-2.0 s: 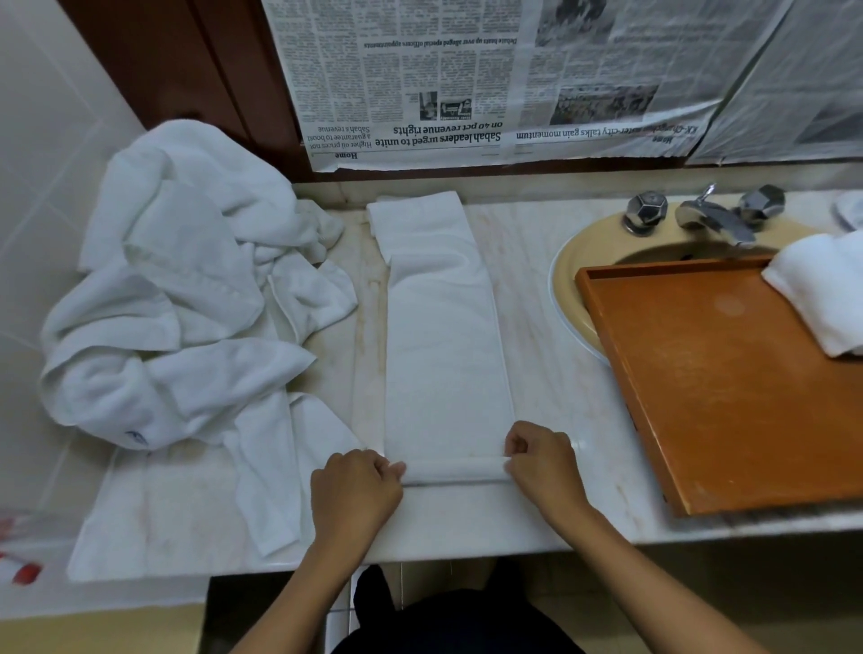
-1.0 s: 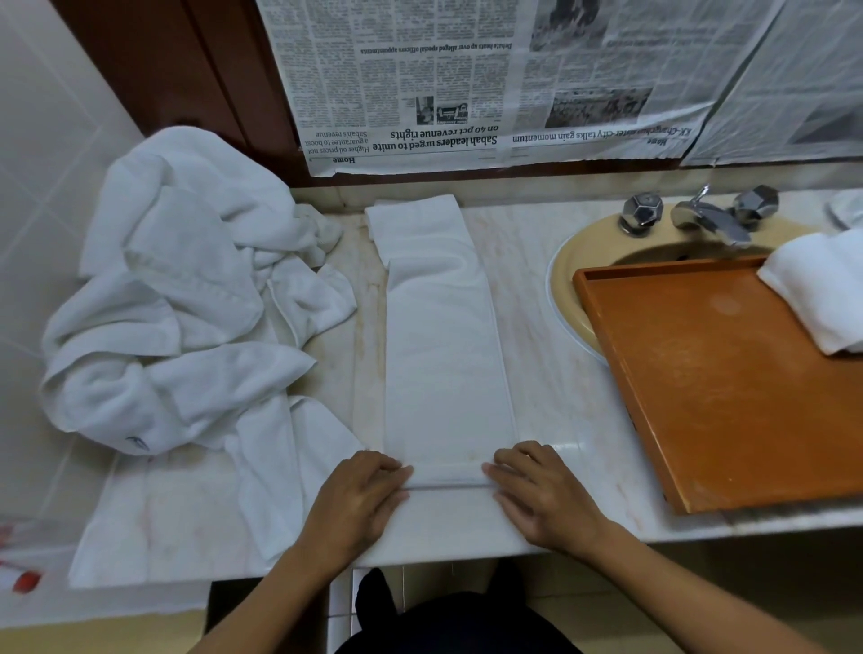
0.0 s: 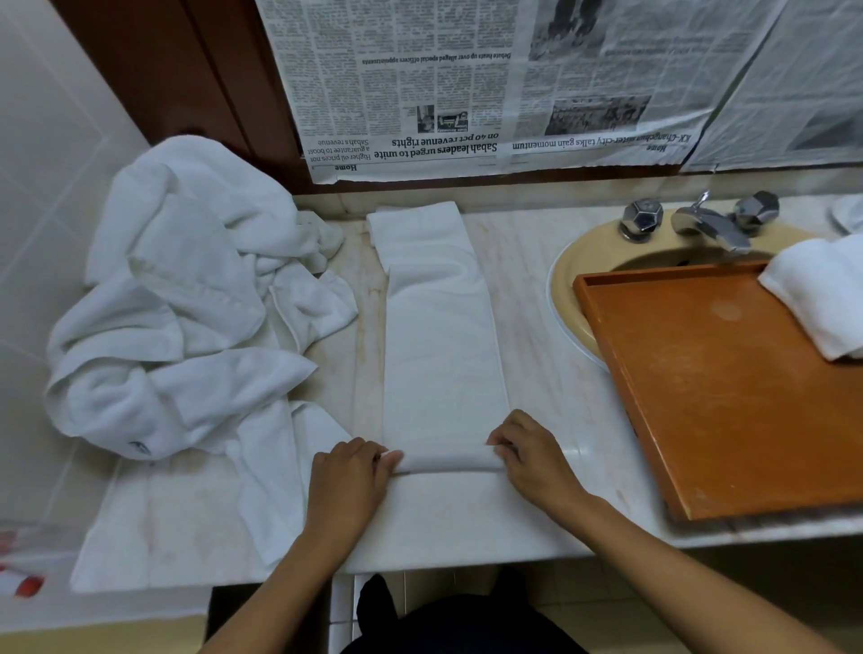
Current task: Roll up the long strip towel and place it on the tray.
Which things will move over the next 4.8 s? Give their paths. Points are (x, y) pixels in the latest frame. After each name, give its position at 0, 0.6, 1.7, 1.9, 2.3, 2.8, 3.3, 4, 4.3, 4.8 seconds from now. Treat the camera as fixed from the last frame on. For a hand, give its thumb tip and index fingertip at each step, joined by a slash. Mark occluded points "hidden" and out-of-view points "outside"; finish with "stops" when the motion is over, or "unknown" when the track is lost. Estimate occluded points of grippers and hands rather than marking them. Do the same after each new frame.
left hand: (395, 449)/(384, 471) (403, 482)/(429, 446) (431, 479)/(434, 462) (432, 464)/(434, 455) (415, 458)/(425, 453) (413, 468)/(423, 445) (406, 450)/(421, 433) (404, 470)/(408, 444) (398, 446)/(403, 425) (396, 451)/(400, 427)
right hand: (500, 444)/(491, 449) (481, 476)/(467, 457) (489, 478)/(473, 462) (482, 463)/(470, 455) (480, 455)/(472, 446) (488, 461)/(475, 445) (473, 452)/(468, 440) (483, 464)/(474, 443) (488, 446)/(474, 426) (474, 452)/(465, 431)

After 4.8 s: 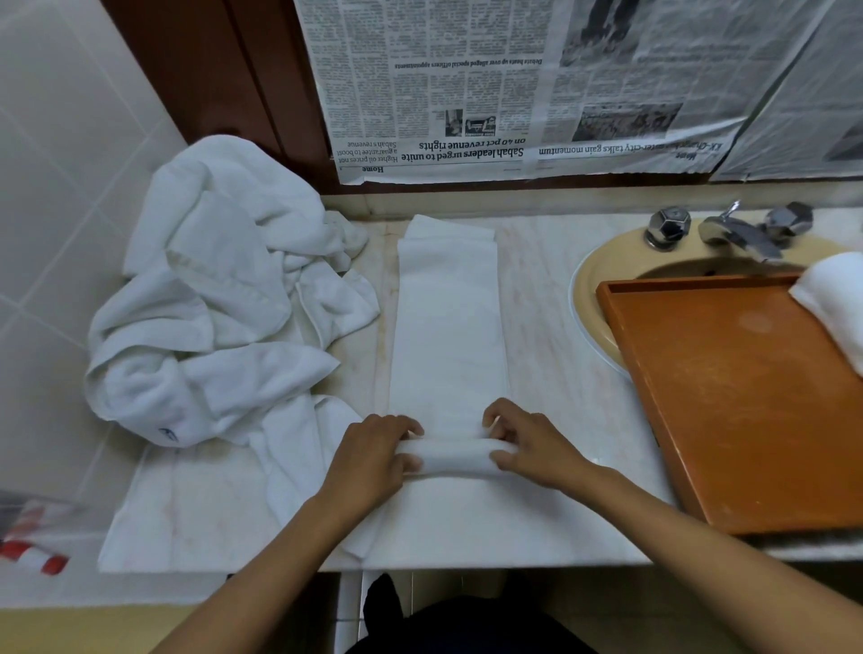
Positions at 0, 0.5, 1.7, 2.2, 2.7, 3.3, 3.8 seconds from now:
left hand: (415, 450)/(419, 426) (416, 444)/(413, 432) (406, 426)/(422, 416) (419, 441)/(417, 413) (414, 424)/(416, 411) (419, 446)/(411, 415) (420, 452)/(418, 417)
right hand: (492, 454)/(484, 433) (495, 463)/(490, 439) (504, 432)/(492, 429) (512, 438)/(493, 409) (487, 435)/(478, 425) (494, 446)/(480, 413) (487, 436)/(473, 411)

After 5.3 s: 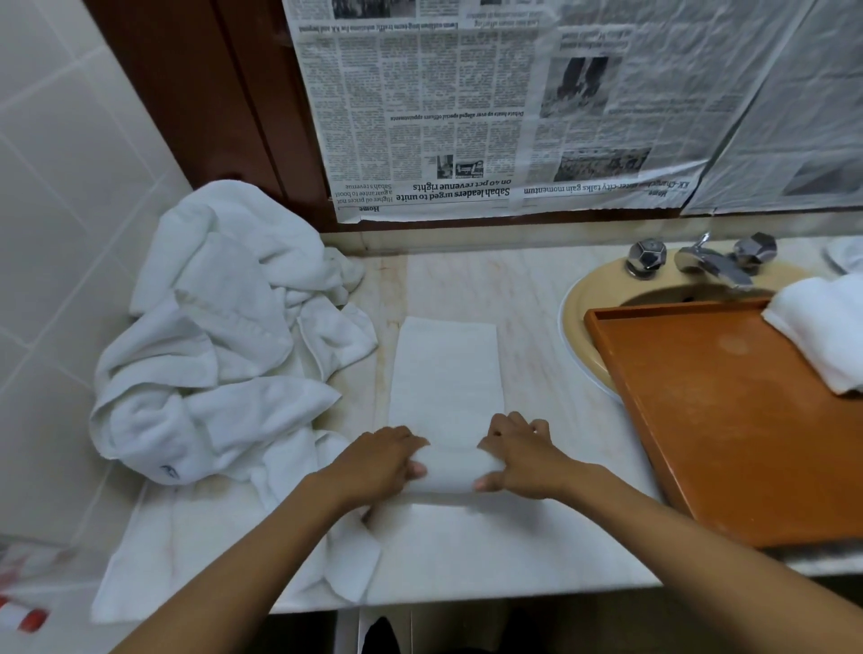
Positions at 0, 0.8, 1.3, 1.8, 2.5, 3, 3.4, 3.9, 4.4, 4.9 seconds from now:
white towel (long strip, rolled): (448, 411) (450, 396) (449, 413) (445, 436) (444, 418) (445, 449) (445, 437) (439, 421) (563, 364) (850, 345)
left hand: (423, 454)/(430, 433) (420, 470)/(423, 426) (436, 479)/(427, 432) (422, 430)/(425, 414) (431, 458)/(419, 412) (433, 451)/(423, 413) (420, 432)/(425, 423) (428, 469)/(432, 407) (540, 400)/(536, 361) (855, 370)/(812, 372)
right hand: (469, 476)/(475, 446) (479, 477)/(486, 429) (475, 469)/(473, 424) (478, 433)/(476, 420) (468, 470)/(476, 410) (465, 460)/(469, 425) (464, 425)/(468, 420) (455, 462)/(460, 411) (533, 403)/(572, 411) (759, 428)/(838, 388)

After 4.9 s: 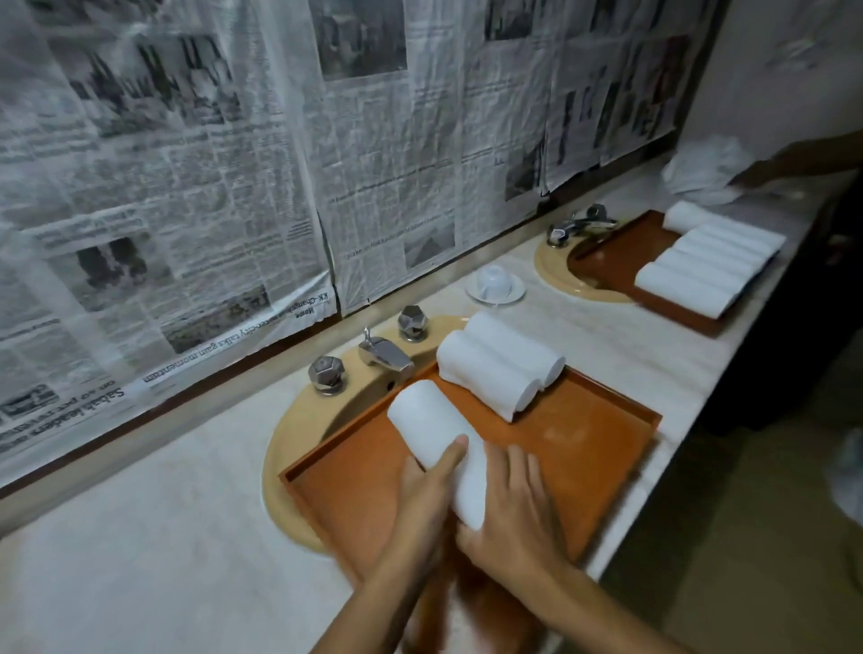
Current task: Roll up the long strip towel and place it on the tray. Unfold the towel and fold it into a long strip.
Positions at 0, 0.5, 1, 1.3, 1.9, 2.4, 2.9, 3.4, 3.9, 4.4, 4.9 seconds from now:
white towel (long strip, rolled): (441, 442) (481, 381) (469, 388) (475, 380) (441, 399) stops
left hand: (472, 441)/(459, 446) (489, 358)/(461, 379) (463, 362)/(428, 397) (472, 356)/(437, 386) outside outside outside unknown
right hand: (449, 532)/(480, 453) (517, 348)/(525, 331) (508, 361)/(509, 343) (511, 359)/(509, 349) (268, 599)/(259, 615) outside outside unknown

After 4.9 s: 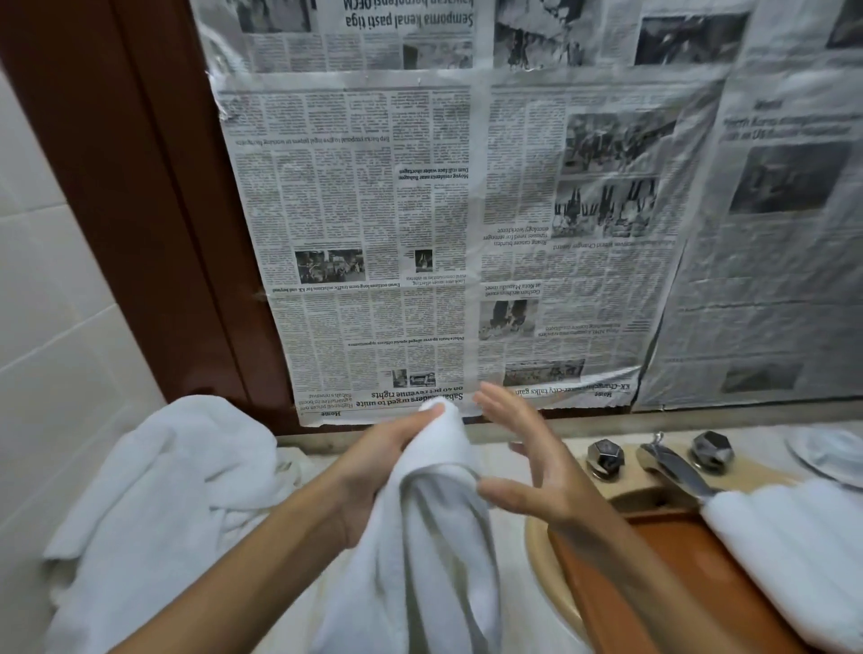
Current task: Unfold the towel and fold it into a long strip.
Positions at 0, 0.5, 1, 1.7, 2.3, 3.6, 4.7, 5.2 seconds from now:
white towel with blue logo: (421, 546) (423, 607) (452, 633) (435, 643) outside outside (439, 596) (435, 601)
left hand: (452, 408)/(472, 441) (476, 555)/(472, 534) (289, 614)/(313, 564) (430, 463)/(427, 438) outside outside (407, 498)/(392, 472) (398, 610)/(384, 577)
right hand: (473, 488)/(472, 391) (487, 515)/(476, 526) (520, 550)/(547, 550) (517, 625)/(508, 646) outside (490, 630)/(505, 586) (448, 499)/(459, 467) (462, 596)/(480, 558)

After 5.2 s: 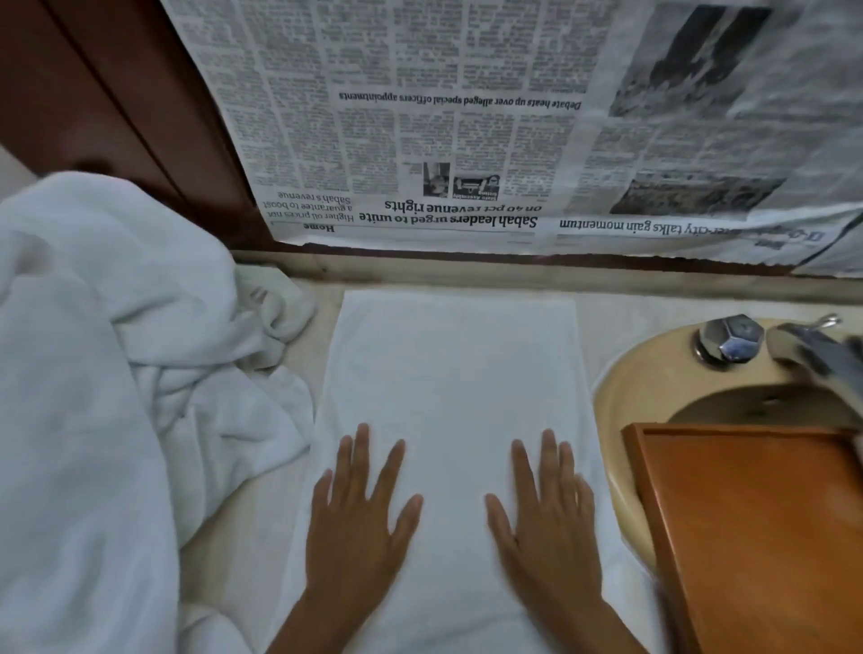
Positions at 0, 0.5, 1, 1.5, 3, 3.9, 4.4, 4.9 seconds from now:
white towel with blue logo: (456, 479) (443, 511) (452, 526) (454, 521) (454, 518) (455, 543) (443, 580) (440, 539)
left hand: (412, 501)/(395, 452) (379, 456)/(359, 412) (395, 642)/(380, 570) (397, 496)/(377, 439) outside outside/(447, 583) outside (265, 651)/(250, 614)
right hand: (495, 497)/(522, 447) (487, 414)/(509, 372) (525, 624)/(548, 559) (519, 505)/(533, 454) outside outside outside outside/(579, 641)

